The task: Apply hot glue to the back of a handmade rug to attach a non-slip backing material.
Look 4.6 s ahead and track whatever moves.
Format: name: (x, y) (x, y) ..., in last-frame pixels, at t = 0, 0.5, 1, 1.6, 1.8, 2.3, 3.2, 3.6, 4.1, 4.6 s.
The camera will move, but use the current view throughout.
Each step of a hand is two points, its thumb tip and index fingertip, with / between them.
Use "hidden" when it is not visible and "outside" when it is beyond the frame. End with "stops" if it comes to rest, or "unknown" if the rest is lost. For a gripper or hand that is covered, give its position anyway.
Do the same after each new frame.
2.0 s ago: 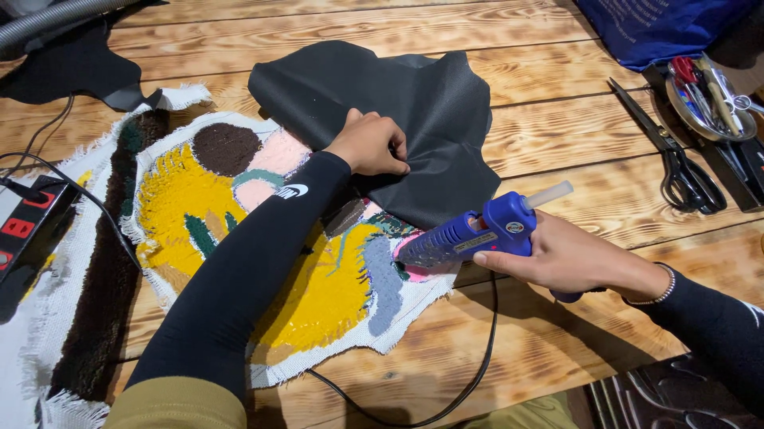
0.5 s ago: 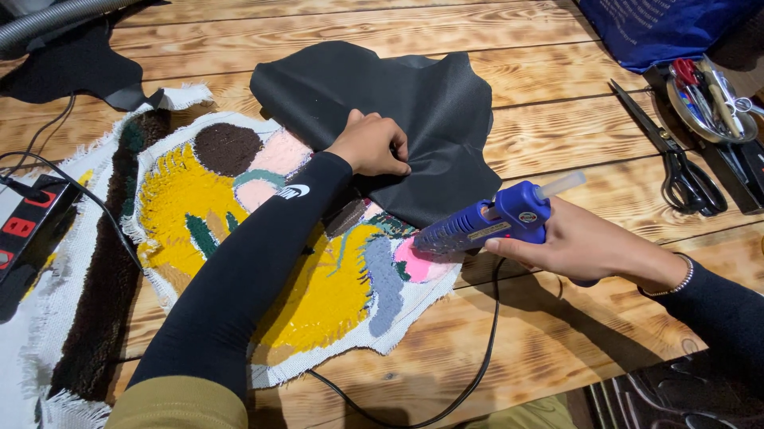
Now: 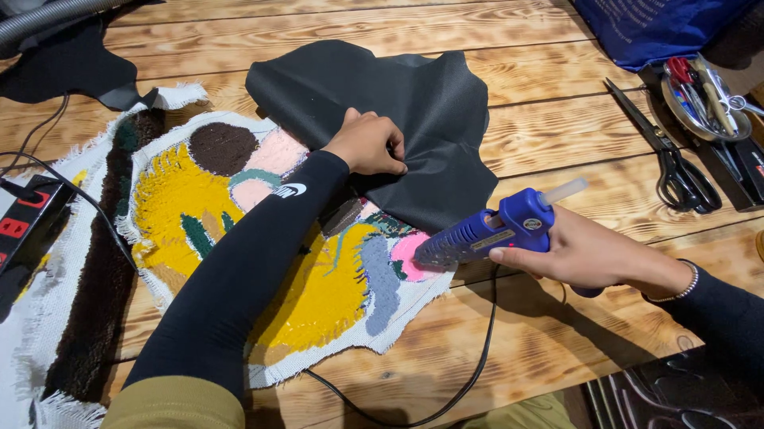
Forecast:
blue hot glue gun: (495, 232) (513, 234) (543, 219) (541, 221) (539, 221) (541, 219) (485, 197) (445, 183) (428, 188) (429, 206)
black backing fabric sheet: (398, 118) (398, 119) (397, 120) (399, 119) (400, 120) (399, 121) (393, 125) (384, 120) (380, 122) (376, 122)
left hand: (403, 173)/(395, 164) (402, 174)/(395, 164) (403, 175)/(395, 165) (404, 175)/(396, 164) (403, 174)/(396, 164) (403, 174)/(394, 165) (395, 163)/(390, 152) (357, 143)/(351, 133) stops
right hand: (489, 259)/(495, 239) (508, 265)/(506, 238) (547, 250)/(558, 232) (545, 253)/(554, 231) (538, 252)/(550, 229) (536, 250)/(551, 227) (478, 223)/(482, 222) (437, 207)/(461, 212) (419, 217)/(430, 209) (424, 234)/(436, 225)

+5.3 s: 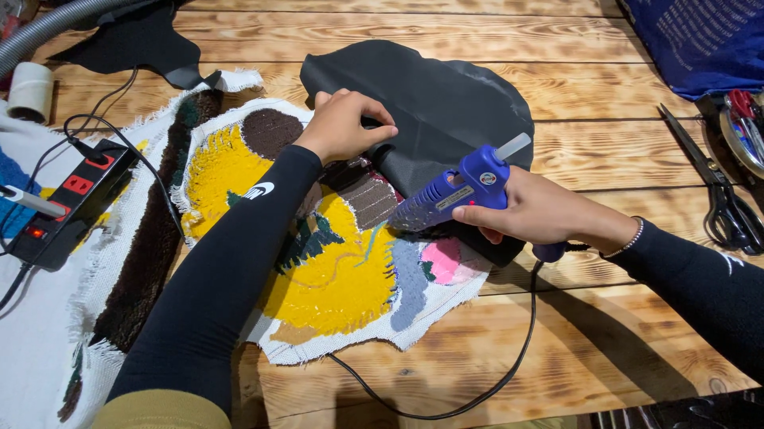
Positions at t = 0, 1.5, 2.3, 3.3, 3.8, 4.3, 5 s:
blue hot glue gun: (462, 193) (503, 234) (566, 172) (386, 95) (323, 112) (354, 125) (409, 171)
black backing fabric sheet: (433, 120) (434, 123) (429, 130) (433, 185) stops
left hand: (393, 135)/(389, 129) (405, 137)/(399, 131) (337, 77)/(336, 91) (268, 305)/(293, 292) (269, 277)/(285, 260) (282, 278)/(296, 259) (313, 296)/(330, 274)
right hand: (451, 220)/(467, 221) (493, 264)/(498, 250) (559, 191)/(534, 209) (397, 113)/(385, 135) (328, 123)/(345, 146) (359, 136)/(388, 156) (408, 188)/(444, 206)

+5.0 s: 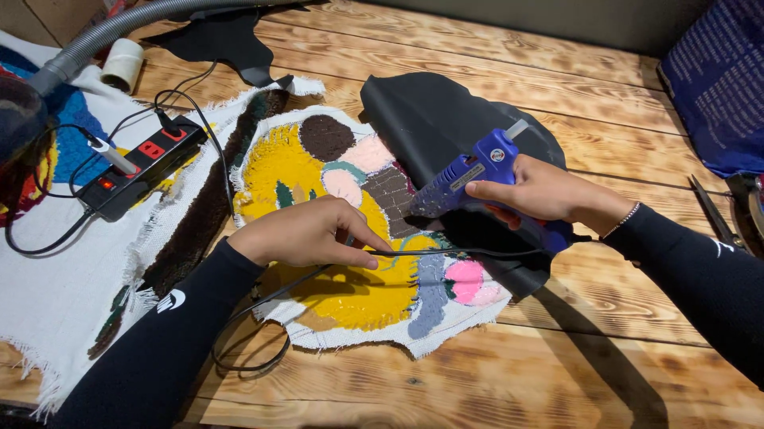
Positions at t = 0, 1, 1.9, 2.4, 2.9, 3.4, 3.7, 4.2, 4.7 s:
blue hot glue gun: (474, 174) (517, 244) (297, 238) (253, 235) (248, 243) (244, 249) stops
black backing fabric sheet: (460, 145) (460, 145) (460, 145) (477, 165) (500, 167) (448, 192) (410, 203) (406, 223) (407, 220)
left hand: (373, 269)/(387, 255) (422, 379)/(419, 361) (307, 256)/(317, 266) (249, 257)/(253, 260) (220, 271)/(229, 277) (238, 69)/(275, 106) (280, 117)/(270, 122) (268, 164)/(247, 136) (270, 177)/(245, 143)
right hand: (467, 192)/(496, 213) (516, 269)/(547, 283) (334, 327)/(332, 252) (554, 176)/(563, 193) (581, 135)/(578, 142) (413, 268)/(428, 259) (384, 204)/(375, 199) (352, 166)/(364, 131) (355, 165)/(347, 134)

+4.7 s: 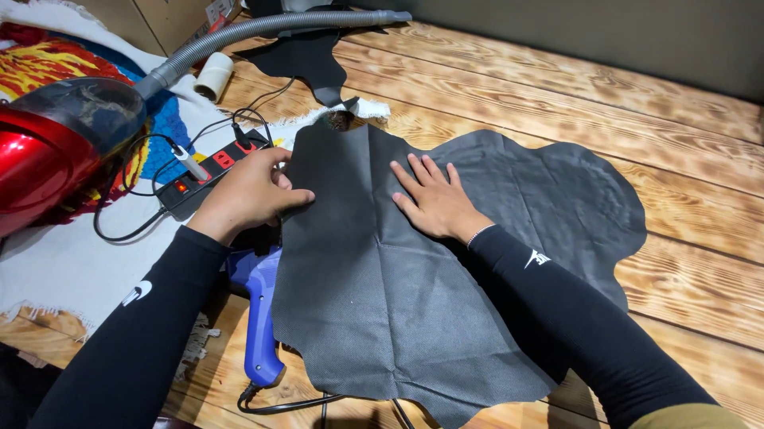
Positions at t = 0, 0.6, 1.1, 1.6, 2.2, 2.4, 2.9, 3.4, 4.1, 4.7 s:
black backing fabric sheet: (438, 265) (449, 250) stops
left hand: (309, 200)/(294, 163) (371, 165)/(350, 146) (447, 172)/(421, 148) (520, 216)/(494, 191) (476, 250)/(454, 212) (521, 246)/(491, 212) (510, 315)/(500, 269) (469, 224)/(465, 193) (476, 227)/(471, 196) (495, 261)/(488, 219)
right hand: (397, 196)/(395, 163) (426, 170)/(421, 143) (461, 176)/(459, 151) (488, 165)/(479, 145) (496, 178)/(490, 152) (494, 179)/(489, 153) (494, 182)/(489, 156) (495, 266)/(494, 227) (461, 386)/(443, 328) (511, 286)/(512, 245)

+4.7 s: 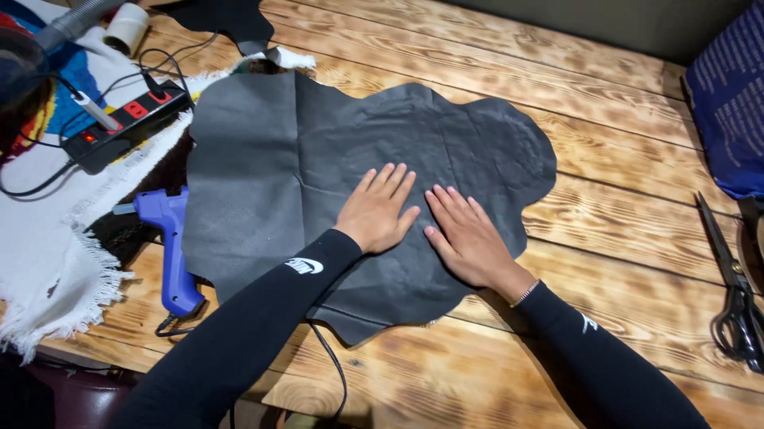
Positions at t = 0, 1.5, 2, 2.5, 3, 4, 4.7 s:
blue hot glue gun: (168, 216) (168, 216) (311, 218) (325, 198) (361, 171) (493, 63) (472, 52)
black backing fabric sheet: (364, 197) (364, 197) (475, 203) (524, 196) stops
yellow patterned tufted rug: hidden hidden hidden (411, 215) (411, 215) (416, 206) (413, 186)
left hand: (416, 211)/(410, 172) (425, 192)/(413, 177) (317, 233)/(306, 236) (320, 225)/(314, 215) (366, 214)/(363, 185) (390, 101)/(398, 93) (390, 106)/(395, 97)
right hand: (428, 231)/(429, 193) (473, 238)/(486, 194) (341, 196)/(332, 185) (575, 161)/(570, 156) (464, 196)/(471, 180) (502, 102)/(485, 116) (479, 90)/(474, 103)

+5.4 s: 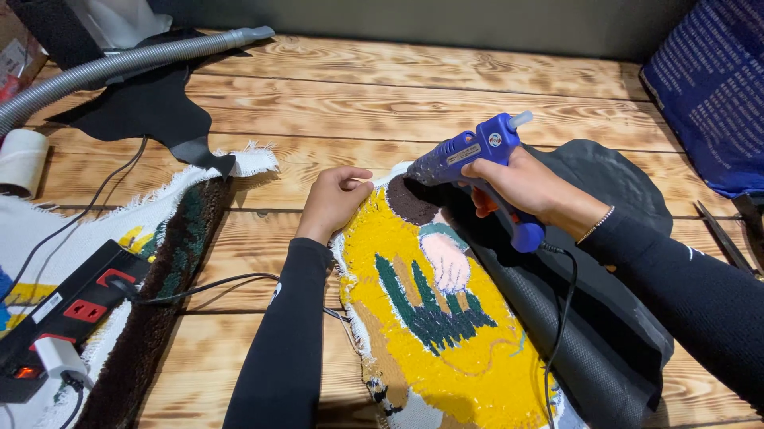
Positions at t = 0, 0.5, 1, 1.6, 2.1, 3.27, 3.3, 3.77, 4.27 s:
blue hot glue gun: (473, 154) (461, 160) (473, 176) (503, 167) (470, 149) (490, 146) stops
right hand: (469, 169)/(469, 183) (457, 176)/(461, 190) (474, 193)/(474, 209) (505, 184)/(496, 201) (468, 169)/(466, 183) (486, 167)/(495, 181) (487, 168)/(499, 185) (491, 168)/(507, 189) (491, 170)/(514, 192)

